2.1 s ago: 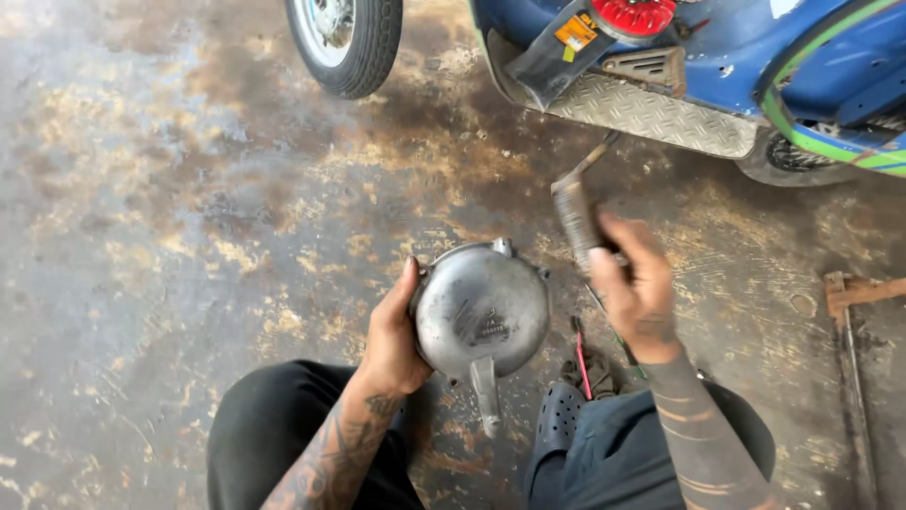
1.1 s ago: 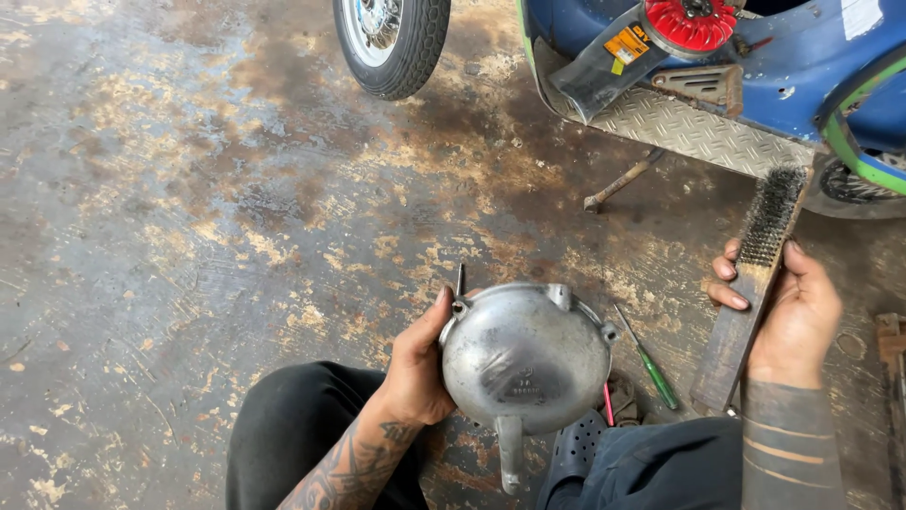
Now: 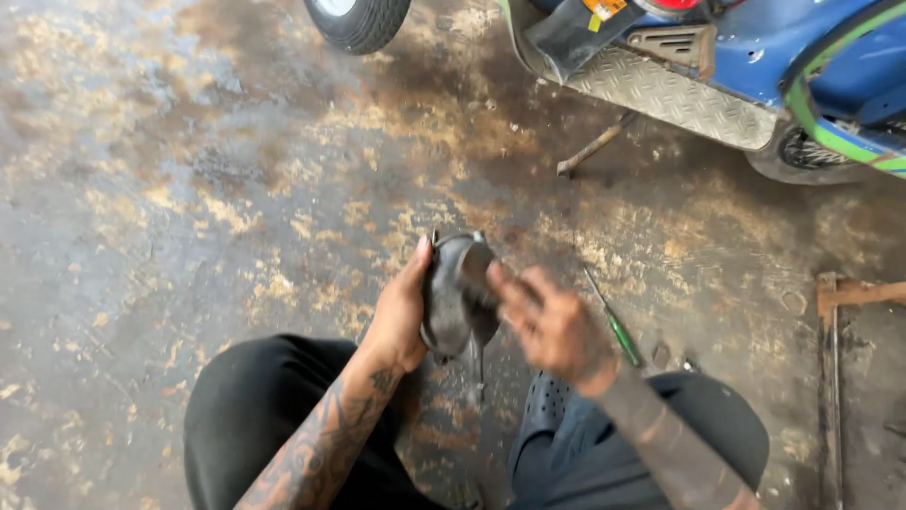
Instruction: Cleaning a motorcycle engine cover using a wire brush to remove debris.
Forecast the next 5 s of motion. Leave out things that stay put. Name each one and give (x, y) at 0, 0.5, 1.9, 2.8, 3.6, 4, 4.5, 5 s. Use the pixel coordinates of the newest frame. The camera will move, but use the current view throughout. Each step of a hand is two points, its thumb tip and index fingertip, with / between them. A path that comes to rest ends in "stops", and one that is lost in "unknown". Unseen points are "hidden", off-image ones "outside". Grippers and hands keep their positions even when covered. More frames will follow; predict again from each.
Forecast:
round silver metal engine cover: (459, 297) (458, 295) (253, 176) (357, 287) (395, 284) (404, 262) stops
wooden-handled wire brush: (515, 293) (496, 316) (766, 357) (592, 319) (474, 302) (431, 279) (430, 276) (417, 255)
left hand: (425, 239)/(448, 243) (420, 240)/(446, 246) (191, 144)/(197, 107) (378, 257)/(379, 265) (413, 264)/(399, 246) (408, 285)/(392, 247) stops
right hand: (505, 312)/(483, 279) (489, 323)/(477, 301) (770, 346)/(794, 308) (591, 317)/(597, 290) (472, 300)/(474, 280) (428, 286)/(427, 265) (427, 282)/(423, 264) (416, 263)/(411, 243)

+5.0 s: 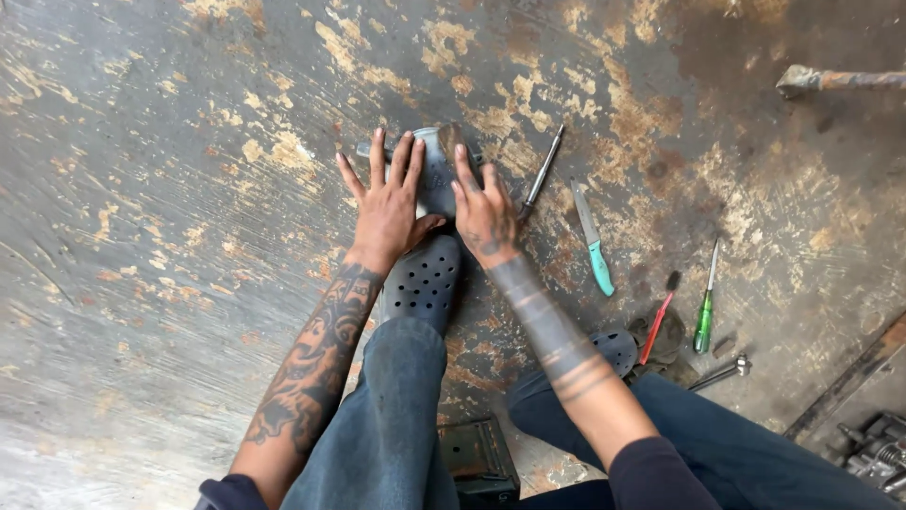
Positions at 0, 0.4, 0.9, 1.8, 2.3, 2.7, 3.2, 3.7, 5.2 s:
wooden-handled wire brush: (462, 170) (465, 202) (476, 188) (464, 204) (465, 183) (465, 209) (480, 188) (505, 221) (469, 211)
left hand: (439, 221)/(419, 141) (436, 222)/(416, 139) (437, 225)/(417, 145) (436, 220)/(415, 141) (437, 220)/(414, 139) (433, 222)/(408, 138) (434, 226)/(409, 141) (444, 203)/(408, 123) (446, 200)/(423, 122)
right hand: (455, 182)/(457, 146) (455, 210)/(455, 177) (455, 197)/(458, 163) (451, 210)/(452, 178) (456, 194)/(457, 159) (456, 220)/(460, 184) (463, 193)/(473, 159) (499, 220)/(510, 183) (470, 227)/(475, 193)

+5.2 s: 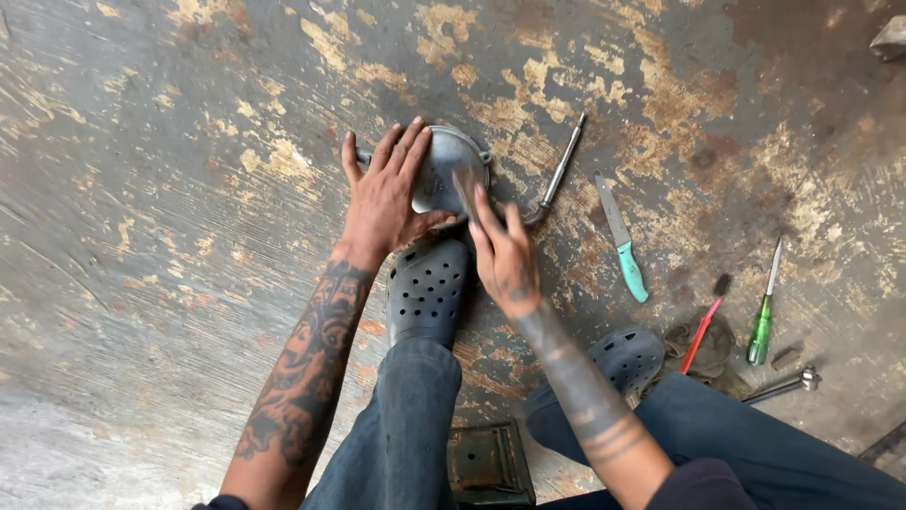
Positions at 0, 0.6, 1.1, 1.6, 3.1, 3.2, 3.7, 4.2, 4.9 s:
wooden-handled wire brush: (484, 220) (488, 159) (484, 214) (473, 178) (513, 177) (529, 200) (531, 223) (510, 238) (458, 205)
left hand: (459, 207)/(432, 125) (453, 213)/(427, 121) (455, 213)/(427, 119) (459, 216)/(428, 117) (457, 198)/(418, 132) (468, 199)/(425, 133) (381, 135)/(370, 115) (419, 206)/(372, 161) (439, 235)/(402, 157)
right hand: (486, 236)/(491, 200) (476, 169)/(481, 127) (473, 220)/(471, 185) (464, 189)/(460, 151) (509, 144)/(516, 99) (530, 180)/(541, 141) (531, 206)/(541, 164) (503, 227)/(511, 186) (451, 213)/(441, 180)

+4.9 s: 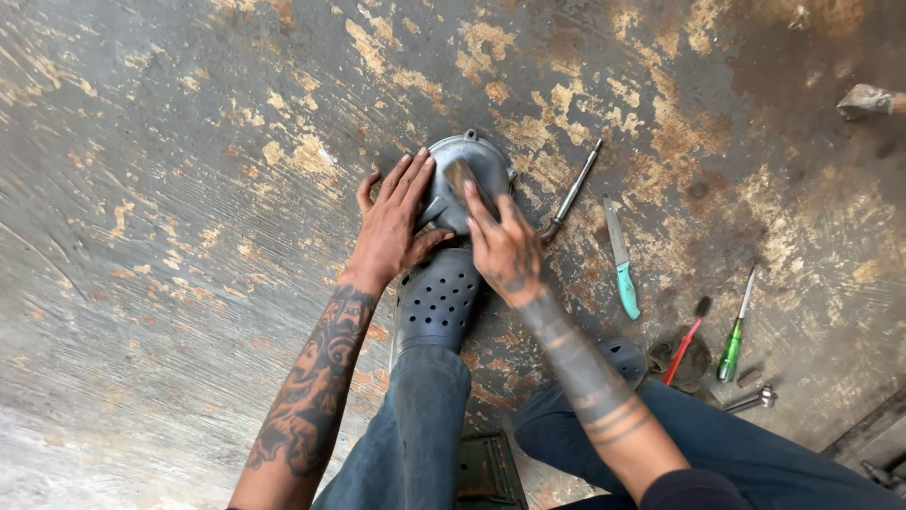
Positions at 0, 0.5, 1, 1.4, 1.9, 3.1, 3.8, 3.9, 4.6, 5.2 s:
wooden-handled wire brush: (478, 210) (495, 230) (485, 204) (479, 200) (483, 217) (551, 252) (549, 252) (535, 249) (474, 226) (477, 211)
left hand: (457, 238)/(431, 159) (461, 230)/(431, 150) (464, 239)/(435, 154) (462, 238)/(434, 155) (464, 235)/(434, 152) (435, 169)/(419, 152) (434, 233)/(395, 189) (432, 235)/(395, 174) (432, 222)/(402, 156) (436, 224)/(404, 157)
right hand: (471, 217)/(464, 185) (487, 239)/(484, 206) (474, 210)/(469, 177) (469, 208)/(465, 175) (474, 226)/(471, 194) (554, 237)/(566, 201) (557, 237)/(567, 201) (537, 239)/(550, 200) (465, 233)/(456, 204) (469, 223)/(462, 192)

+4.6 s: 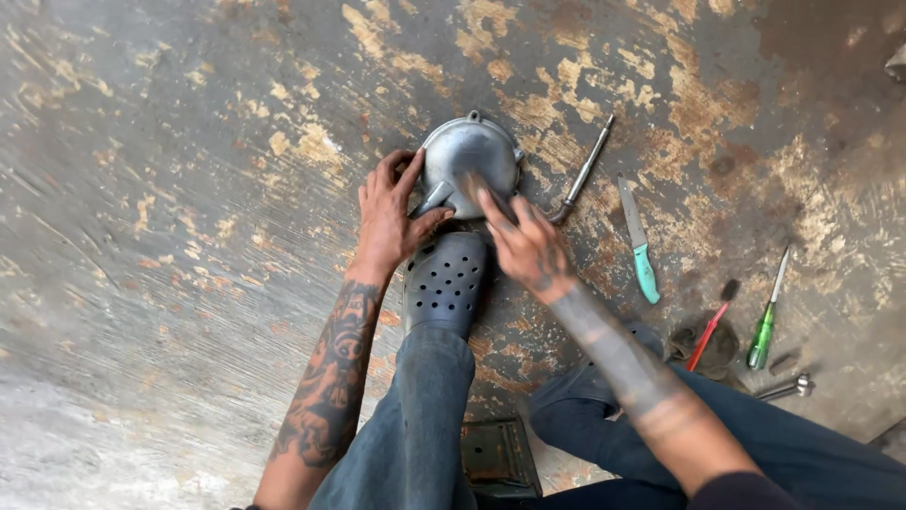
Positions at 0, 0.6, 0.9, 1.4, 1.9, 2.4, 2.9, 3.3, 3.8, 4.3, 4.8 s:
round silver metal engine cover: (469, 167) (471, 165) (471, 167) (470, 167) (470, 173) (463, 173) (469, 177) (477, 176) (468, 205) (463, 194) (458, 269)
wooden-handled wire brush: (498, 215) (500, 199) (505, 213) (494, 213) (480, 174) (535, 268) (548, 278) (561, 271) (562, 273) (576, 269) (588, 304)
left hand: (455, 213)/(423, 150) (459, 215)/(425, 151) (459, 213)/(426, 152) (456, 212)/(423, 150) (458, 219)/(428, 154) (449, 224)/(419, 157) (467, 191)/(433, 139) (491, 172)/(486, 129) (486, 174)/(465, 165) (404, 139)/(422, 127) (320, 192)/(385, 165)
right hand: (490, 223)/(479, 194) (493, 212)/(483, 182) (496, 225)/(487, 195) (489, 228)/(477, 199) (473, 187)/(466, 151) (524, 278)/(516, 247) (541, 277)/(546, 240) (556, 266)/(564, 230) (557, 266)/(564, 230) (574, 269)/(584, 235) (581, 273)/(593, 230)

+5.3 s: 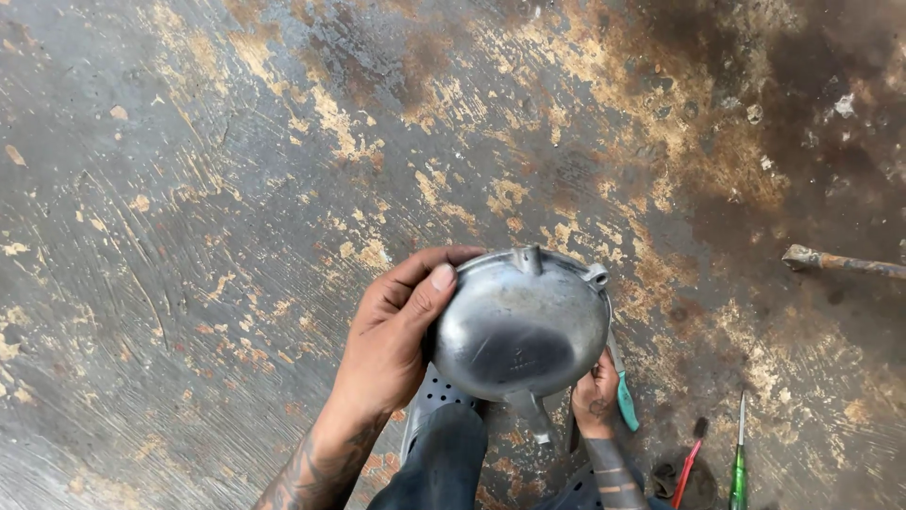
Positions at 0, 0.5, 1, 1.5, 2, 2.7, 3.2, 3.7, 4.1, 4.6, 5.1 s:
round silver metal engine cover: (520, 326) (518, 333) (502, 305) (463, 255) (469, 269) (482, 284) (488, 284) (491, 282) (493, 280) (488, 274) (484, 264)
wooden-handled wire brush: (575, 425) (573, 422) (580, 365) (571, 373) (521, 360) (525, 342) (519, 343) (501, 286) (504, 288) (511, 304) (512, 303)
left hand: (446, 274)/(480, 258) (448, 280)/(482, 263) (432, 263)/(466, 247) (417, 260)/(419, 245) (432, 281)/(428, 273) (476, 314)/(442, 267) (494, 330)/(469, 259) (494, 326)/(470, 256) (495, 326)/(470, 253) (488, 320)/(501, 273) (482, 327)/(501, 275)
right hand: (579, 359)/(575, 346) (579, 361)/(573, 353) (579, 351)/(597, 319) (569, 360)/(583, 334) (519, 341)/(527, 307) (526, 376)/(535, 336) (518, 376)/(523, 342) (497, 326)/(503, 293) (501, 327)/(506, 294) (509, 340)/(511, 306) (511, 336)/(514, 303)

